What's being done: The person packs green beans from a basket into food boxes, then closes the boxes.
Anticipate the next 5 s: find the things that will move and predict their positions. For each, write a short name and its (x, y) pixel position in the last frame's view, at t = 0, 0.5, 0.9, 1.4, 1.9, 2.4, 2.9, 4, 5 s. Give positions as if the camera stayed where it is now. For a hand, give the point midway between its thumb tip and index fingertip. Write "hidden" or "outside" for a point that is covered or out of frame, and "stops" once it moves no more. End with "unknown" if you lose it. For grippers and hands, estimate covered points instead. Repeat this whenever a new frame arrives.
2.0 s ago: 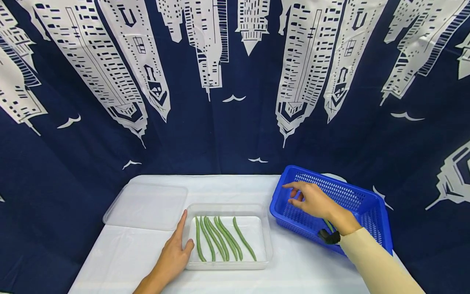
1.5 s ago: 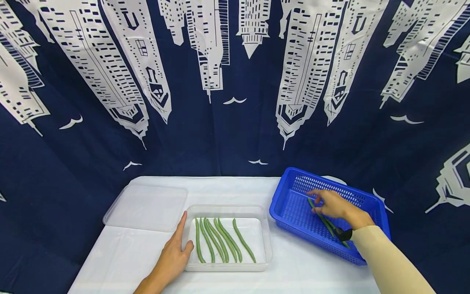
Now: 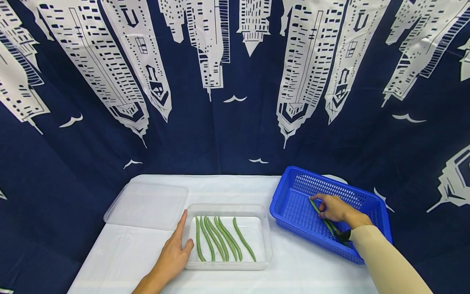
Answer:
green bean: (322, 216) (321, 215) (321, 212) (321, 206) (312, 201) (298, 201) (287, 206) (257, 223) (255, 238)
right hand: (321, 207) (322, 207) (322, 205) (322, 201) (311, 195) (298, 195) (288, 200) (256, 216) (250, 225)

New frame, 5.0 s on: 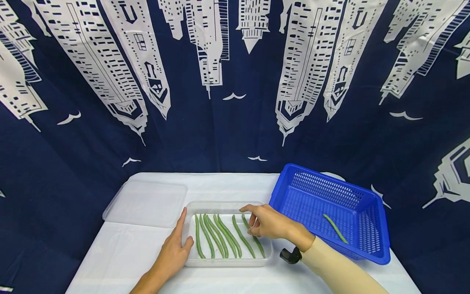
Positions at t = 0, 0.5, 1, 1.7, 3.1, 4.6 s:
green bean: (336, 229) (336, 229) (336, 229) hidden (337, 227) (333, 214)
right hand: (249, 222) (254, 216) (270, 209) (295, 207) (335, 223) (331, 207)

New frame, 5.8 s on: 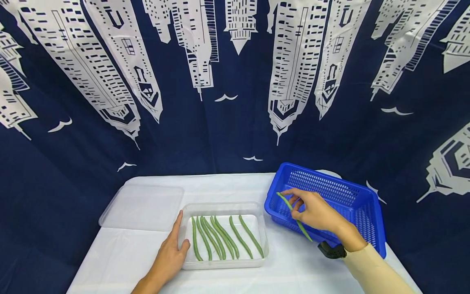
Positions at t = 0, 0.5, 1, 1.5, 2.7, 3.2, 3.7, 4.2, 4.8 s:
green bean: (295, 216) (280, 217) (260, 223) (249, 228) (245, 236) stops
left hand: (190, 225) (189, 224) (189, 224) (189, 225) (189, 224) (189, 224) (190, 224) (190, 223) (185, 216)
right hand: (291, 204) (277, 207) (260, 211) (248, 216) (245, 220) (245, 219) (243, 220) (235, 219) (226, 205)

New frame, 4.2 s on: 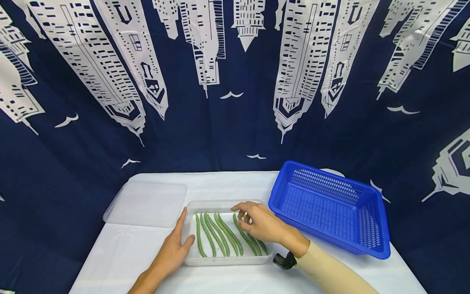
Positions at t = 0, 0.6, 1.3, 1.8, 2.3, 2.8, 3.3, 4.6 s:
translucent plastic lid: (146, 203) (146, 203) (146, 203) (146, 203) (148, 202) (147, 202) (148, 201) (164, 166)
left hand: (194, 220) (190, 213) (163, 188) (142, 178) (139, 183) (139, 187) (140, 188) (131, 160)
right hand: (240, 216) (231, 203) (209, 189) (193, 181) (177, 190) (179, 194) (182, 193) (209, 152)

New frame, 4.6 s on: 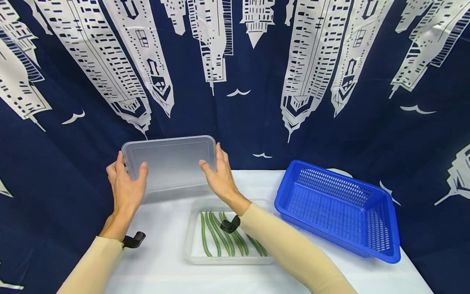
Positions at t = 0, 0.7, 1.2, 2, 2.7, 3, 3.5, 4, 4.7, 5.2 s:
translucent plastic lid: (170, 165) (200, 162) (217, 172) (224, 195) (231, 207) (232, 212) (232, 219) (232, 225) stops
left hand: (137, 158) (162, 162) (179, 175) (184, 200) (195, 216) (196, 226) (200, 239) (200, 245) (199, 252) (196, 254)
right hand: (215, 151) (248, 154) (263, 167) (275, 192) (278, 208) (277, 217) (276, 229) (274, 239) (275, 245) (273, 244)

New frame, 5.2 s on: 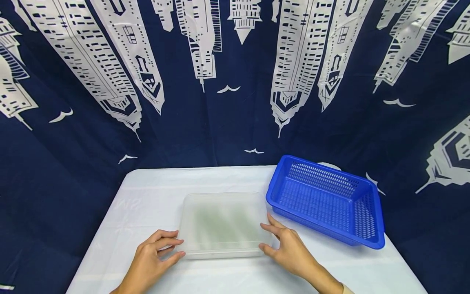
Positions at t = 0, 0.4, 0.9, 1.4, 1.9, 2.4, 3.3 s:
left hand: (189, 249) (195, 233) (215, 211) (217, 211) (219, 215) stops
right hand: (264, 236) (263, 223) (246, 206) (245, 205) (247, 210) (246, 214) (246, 215)

